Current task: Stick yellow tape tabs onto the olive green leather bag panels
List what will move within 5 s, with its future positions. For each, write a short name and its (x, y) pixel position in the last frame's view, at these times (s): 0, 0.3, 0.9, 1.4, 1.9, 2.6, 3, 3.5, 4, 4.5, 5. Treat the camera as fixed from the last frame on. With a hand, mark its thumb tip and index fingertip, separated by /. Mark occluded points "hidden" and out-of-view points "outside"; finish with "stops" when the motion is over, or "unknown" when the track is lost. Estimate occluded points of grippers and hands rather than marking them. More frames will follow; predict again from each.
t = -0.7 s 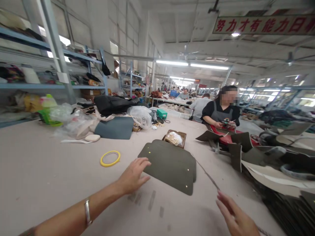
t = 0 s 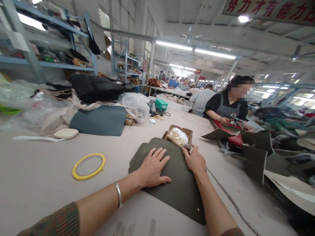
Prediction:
yellow tape roll: (89, 167) (89, 167) (89, 167) (89, 167) (89, 167) (89, 167) (90, 167) outside hidden hidden outside
small stack of olive green leather panels: (170, 177) (164, 189) outside outside outside outside outside stops
left hand: (173, 181)/(171, 157) (167, 200)/(166, 169) outside/(155, 222) (97, 223)/(99, 191) (96, 230)/(110, 207) outside/(103, 204) (88, 182)/(88, 180) unknown
right hand: (184, 147)/(192, 146) (178, 156)/(183, 164) (171, 184)/(177, 179) outside/(202, 204) outside/(209, 231) outside/(212, 234) outside unknown

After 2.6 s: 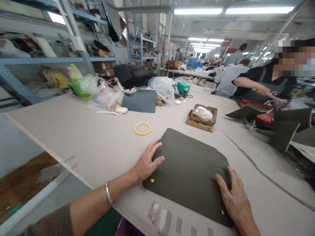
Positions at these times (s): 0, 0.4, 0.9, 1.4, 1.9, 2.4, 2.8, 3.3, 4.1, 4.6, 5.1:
yellow tape roll: (143, 128) (144, 129) (194, 188) (203, 215) (194, 206) (193, 202) (206, 199) (192, 188) (192, 188) (195, 187) (199, 197)
left hand: (162, 156)/(161, 143) (146, 135)/(145, 135) (196, 207)/(195, 210) (207, 231)/outside (207, 234)/outside (206, 227)/(214, 223) (230, 231)/outside (206, 211)/(204, 211) (206, 212)/(204, 214) (205, 207)/(212, 211) (210, 220)/(218, 207)
right hand: (222, 176)/(230, 169) (250, 180)/(251, 176) (197, 212)/(189, 198) outside/(192, 235) outside/(211, 227) outside (230, 221)/(228, 231) (229, 213)/(225, 218) (234, 226)/(223, 216) (228, 219)/(226, 224) (222, 227)/(215, 220)

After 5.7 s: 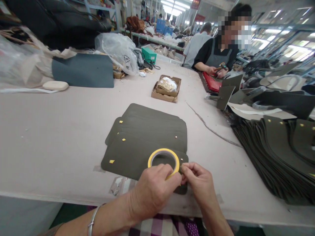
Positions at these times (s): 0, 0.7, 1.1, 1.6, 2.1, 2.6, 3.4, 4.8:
yellow tape roll: (163, 164) (157, 157) (157, 158) (155, 154) (154, 162) (157, 157) (151, 156) (151, 155)
left hand: (174, 177)/(174, 181) (167, 172)/(167, 172) (166, 172)/(166, 174) (164, 169)/(170, 168) (163, 176)/(169, 169) (169, 169)/(167, 174) (160, 170)/(160, 172) (160, 169)/(159, 172)
right hand: (181, 166)/(180, 170) (181, 159)/(181, 159) (183, 162)/(180, 162) (180, 172)/(178, 173) (171, 175)/(167, 177) (173, 168)/(174, 173) (177, 156)/(178, 160) (180, 171)/(179, 173)

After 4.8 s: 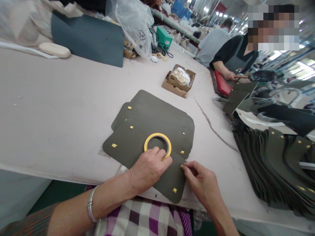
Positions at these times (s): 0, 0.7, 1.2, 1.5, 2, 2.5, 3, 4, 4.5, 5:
yellow tape roll: (157, 147) (158, 146) (158, 147) (158, 148) (160, 149) (168, 142) (157, 140) (156, 141) (163, 143) (164, 142)
small stack of olive green leather panels: (152, 139) (152, 139) (150, 137) (154, 148) stops
right hand: (185, 167)/(183, 169) (184, 152)/(181, 153) (181, 164)/(173, 165) (183, 159)/(178, 154) (176, 164)/(171, 165) (186, 154)/(184, 157) (185, 147)/(183, 149) (181, 147)/(180, 148) (183, 156)/(179, 152) (180, 159)/(175, 158)

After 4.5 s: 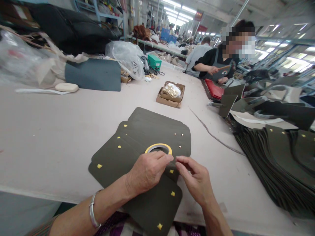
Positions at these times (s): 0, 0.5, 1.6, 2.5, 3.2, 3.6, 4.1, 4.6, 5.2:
left hand: (166, 163)/(173, 159) (168, 167)/(173, 157) (164, 163)/(164, 164) (165, 161)/(165, 163) (171, 168)/(179, 153) (171, 165)/(170, 168) (169, 162)/(168, 164) (167, 163)/(167, 165) (165, 159)/(166, 161)
right hand: (179, 164)/(175, 161) (175, 167)/(170, 167) (182, 166)/(181, 170) (179, 165)/(178, 168) (178, 168)/(173, 165) (178, 167)/(174, 168) (183, 154)/(182, 156) (181, 153)/(183, 149) (179, 153)/(179, 156)

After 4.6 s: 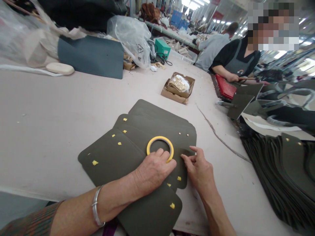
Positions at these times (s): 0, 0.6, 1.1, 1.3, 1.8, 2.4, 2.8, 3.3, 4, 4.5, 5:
yellow tape roll: (160, 150) (158, 149) (162, 150) (161, 151) (157, 150) (152, 150) (152, 151) (152, 150) (153, 149) (158, 151) (160, 145)
left hand: (169, 166)/(169, 168) (167, 162)/(168, 164) (172, 163)/(181, 155) (173, 166)/(182, 151) (168, 163)/(168, 167) (161, 166)/(160, 168) (161, 167)/(160, 169) (161, 166)/(160, 169) (163, 163)/(165, 163) (167, 166)/(174, 159) (173, 157)/(172, 160)
right hand: (185, 156)/(187, 151) (183, 156)/(182, 159) (181, 163)/(179, 162) (181, 166)/(175, 161) (175, 162)/(173, 165) (177, 156)/(177, 159) (177, 156)/(177, 151) (177, 158)/(176, 159) (176, 162)/(173, 163) (175, 167)/(169, 166) (179, 153)/(177, 157)

